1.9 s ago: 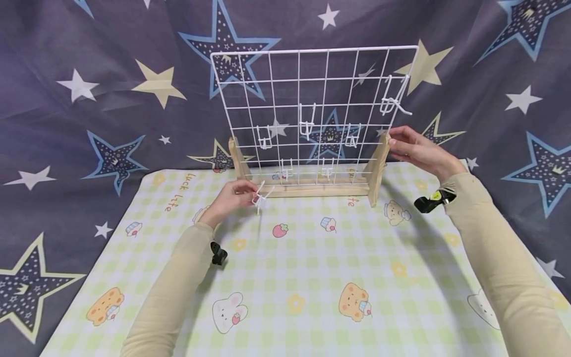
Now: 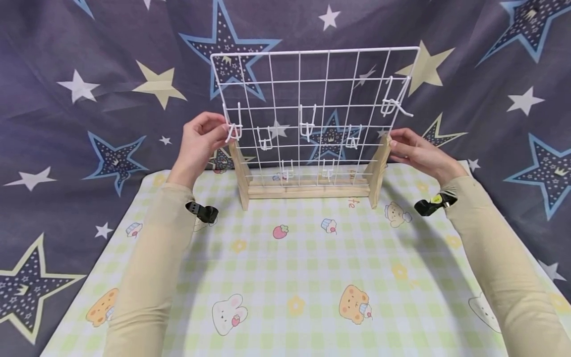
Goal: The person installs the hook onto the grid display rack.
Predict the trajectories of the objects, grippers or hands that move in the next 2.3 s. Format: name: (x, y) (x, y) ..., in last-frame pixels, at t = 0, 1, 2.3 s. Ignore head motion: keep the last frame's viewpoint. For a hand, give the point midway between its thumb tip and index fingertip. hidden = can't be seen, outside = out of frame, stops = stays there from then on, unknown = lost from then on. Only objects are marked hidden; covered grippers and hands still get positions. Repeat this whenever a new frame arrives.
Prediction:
white wire hook: (234, 128) (231, 102) (235, 108)
left hand: (221, 125) (220, 101) (223, 109)

